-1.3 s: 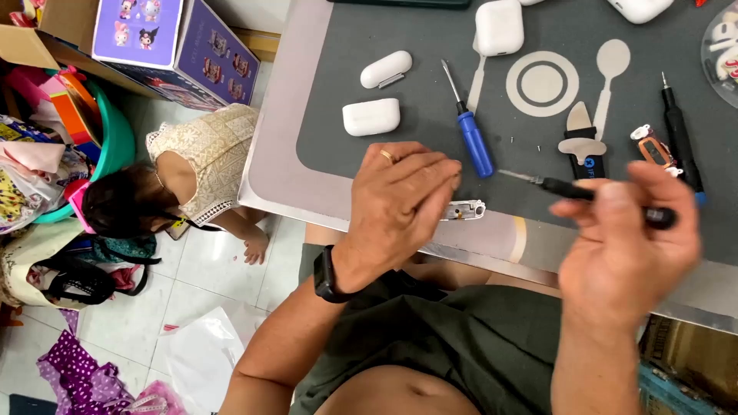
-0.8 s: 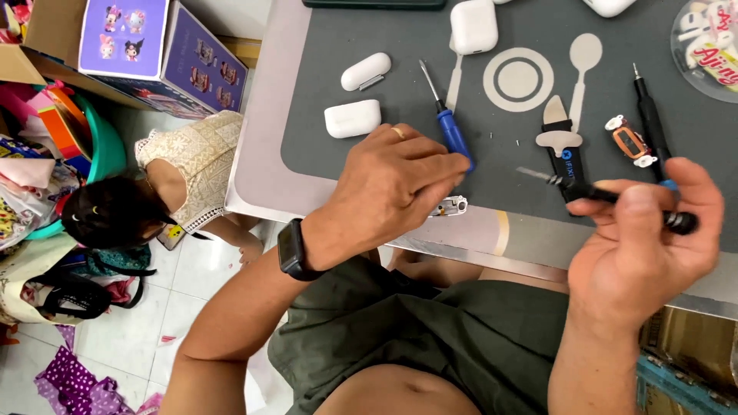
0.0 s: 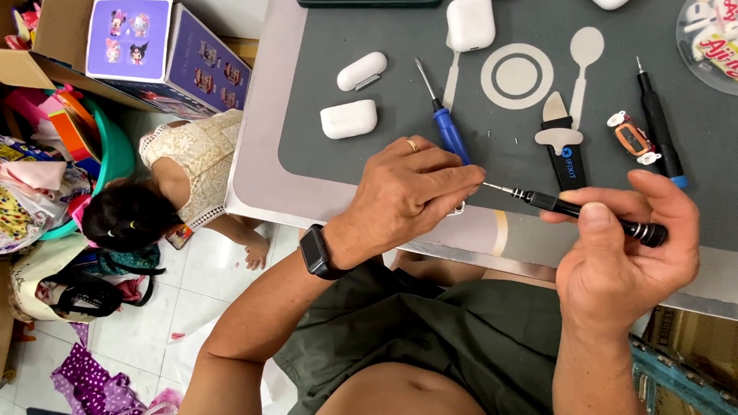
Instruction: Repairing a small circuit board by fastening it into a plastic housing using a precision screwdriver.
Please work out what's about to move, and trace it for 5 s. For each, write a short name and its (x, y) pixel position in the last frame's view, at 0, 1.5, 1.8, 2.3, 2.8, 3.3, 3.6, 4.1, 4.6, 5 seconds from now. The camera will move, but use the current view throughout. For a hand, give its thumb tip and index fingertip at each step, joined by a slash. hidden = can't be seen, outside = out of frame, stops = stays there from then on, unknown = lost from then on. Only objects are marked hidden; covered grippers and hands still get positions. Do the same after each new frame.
black precision screwdriver: (577, 211) (554, 219) (550, 218) (547, 221) (544, 222) (556, 215) (556, 211) (539, 226) (505, 217) (491, 216)
white plastic housing: (457, 209) (457, 209) (457, 209) (457, 209) (457, 209) (457, 209) (457, 209) (432, 203) stops
left hand: (476, 183)/(480, 173) (460, 167)/(463, 174) (457, 165)/(461, 174) (455, 162)/(457, 169) (450, 153)/(433, 195) (444, 157)/(435, 189) (447, 187)/(433, 179) (429, 209)/(423, 194) (420, 203)/(418, 196) (421, 208)/(414, 197)
right hand: (593, 204)/(638, 177) (564, 205)/(610, 190) (558, 204)/(601, 191) (554, 210)/(596, 201) (543, 214)/(587, 203) (558, 205)/(609, 189) (569, 202)/(623, 179) (522, 222)/(556, 173) (492, 221)/(504, 163) (480, 227)/(474, 168)

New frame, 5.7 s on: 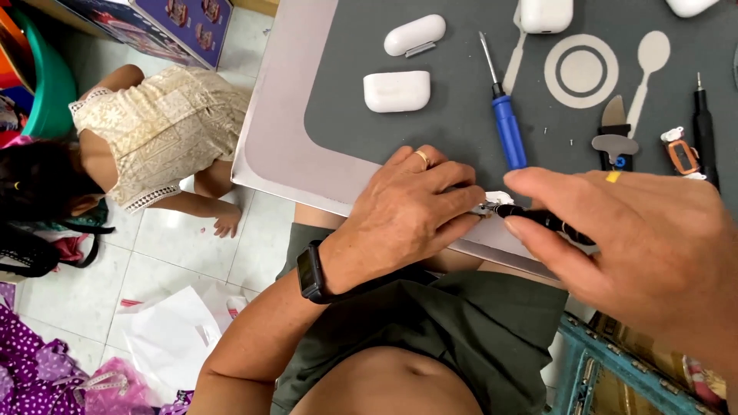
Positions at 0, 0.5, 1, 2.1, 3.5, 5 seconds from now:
black precision screwdriver: (549, 221) (545, 226) (546, 201) (531, 204) (523, 200) (513, 202)
white plastic housing: (487, 204) (485, 206) (472, 207) (469, 207) (477, 208) (477, 214)
right hand: (510, 219)/(524, 184) (541, 207)/(510, 178) (497, 196)/(507, 163) (482, 202)/(501, 166) (526, 202)/(557, 194) (505, 216)/(575, 211)

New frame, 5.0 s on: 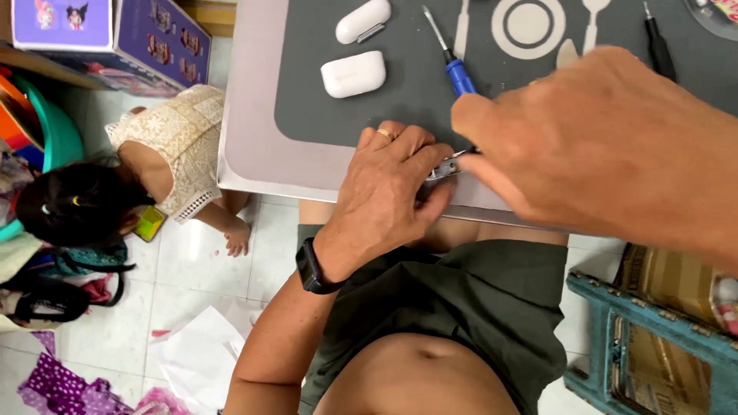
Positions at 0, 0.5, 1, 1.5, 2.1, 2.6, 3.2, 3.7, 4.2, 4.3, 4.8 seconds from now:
black precision screwdriver: (473, 150) (519, 171) (522, 174) (525, 176) (527, 178) (528, 141) (529, 100) (401, 90) stops
white plastic housing: (443, 168) (448, 171) (444, 173) (448, 168) (444, 170) (422, 114) (423, 122) (420, 120) (425, 132) (424, 134) (432, 145)
left hand: (444, 178)/(449, 152) (450, 175)/(453, 156) (453, 173)/(452, 158) (450, 174)/(453, 155) (451, 174)/(452, 155) (402, 139)/(413, 92) (405, 153)/(411, 101) (409, 152)/(412, 109) (415, 160)/(429, 120) (417, 160)/(426, 119) (409, 145)/(429, 115)
right hand: (470, 166)/(531, 145) (483, 158)/(536, 139) (468, 152)/(528, 142) (494, 151)/(523, 139) (484, 147)/(529, 143) unknown

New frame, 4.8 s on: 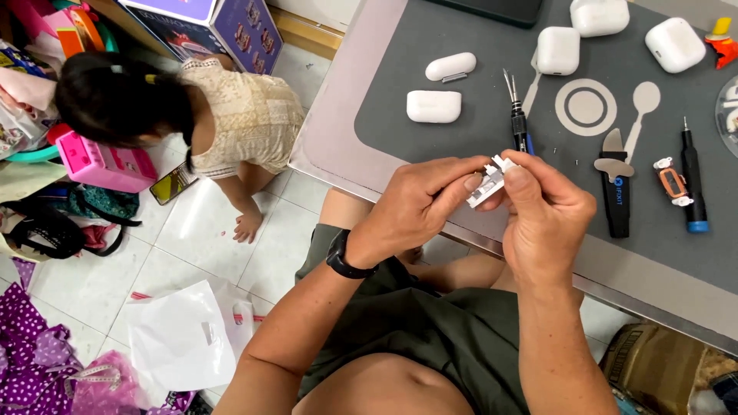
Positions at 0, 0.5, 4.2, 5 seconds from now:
black precision screwdriver: (519, 127) (519, 127) (519, 127) outside
left hand: (476, 175)/(499, 156) (487, 199)/(495, 162) (442, 143)/(433, 109) (469, 179)/(504, 154)

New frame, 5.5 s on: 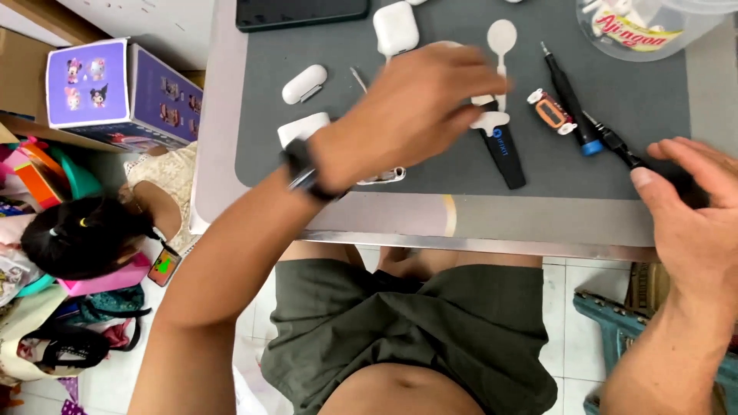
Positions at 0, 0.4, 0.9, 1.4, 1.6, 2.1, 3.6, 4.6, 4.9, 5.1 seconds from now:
small circuit board with copper coil: (551, 112) (554, 114) (543, 143) (411, 187) (397, 196) (392, 196) (381, 196) (368, 222) (371, 225) (372, 227)
left hand: (464, 105)/(497, 96) (527, 96)/(522, 106) (507, 134)/(523, 122) (380, 205)/(374, 180) (376, 214)/(365, 181) (368, 212)/(366, 189) (371, 212)/(363, 181) (374, 203)/(380, 183) (380, 211)/(388, 192) (380, 215)/(391, 197)
right hand: (643, 173)/(657, 147) (656, 168)/(676, 140) (550, 175)/(561, 128) (430, 198)/(432, 161) (418, 202)/(418, 168) (413, 197)/(413, 169) (405, 204)/(397, 194) (397, 208)/(398, 197) (398, 209)/(398, 202) (401, 210)/(399, 208)

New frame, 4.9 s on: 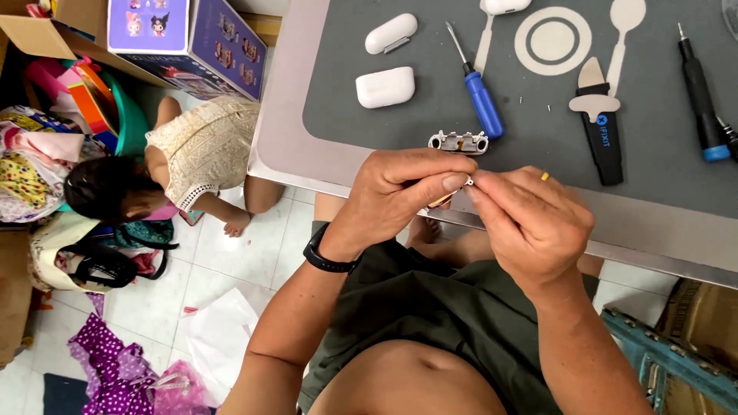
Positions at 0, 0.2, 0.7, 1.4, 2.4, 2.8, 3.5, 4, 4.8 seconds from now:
small circuit board with copper coil: (447, 194) (448, 197) (446, 199) (445, 203) (441, 191) (416, 160) (395, 154) (394, 156) (551, 129)
left hand: (461, 181)/(476, 161) (461, 185)/(479, 166) (458, 186)/(474, 169) (458, 189)/(472, 172) (446, 178)/(462, 156) (398, 158)/(403, 153) (370, 150)/(383, 134) (380, 154)/(390, 142) (347, 152)/(348, 108)
right hand: (475, 183)/(478, 175) (478, 185)/(477, 182) (481, 190)/(477, 189) (482, 192)/(476, 195) (466, 191)/(482, 173) (421, 187)/(453, 141) (412, 153)/(415, 155) (417, 155)/(405, 164) (540, 152)/(559, 138)

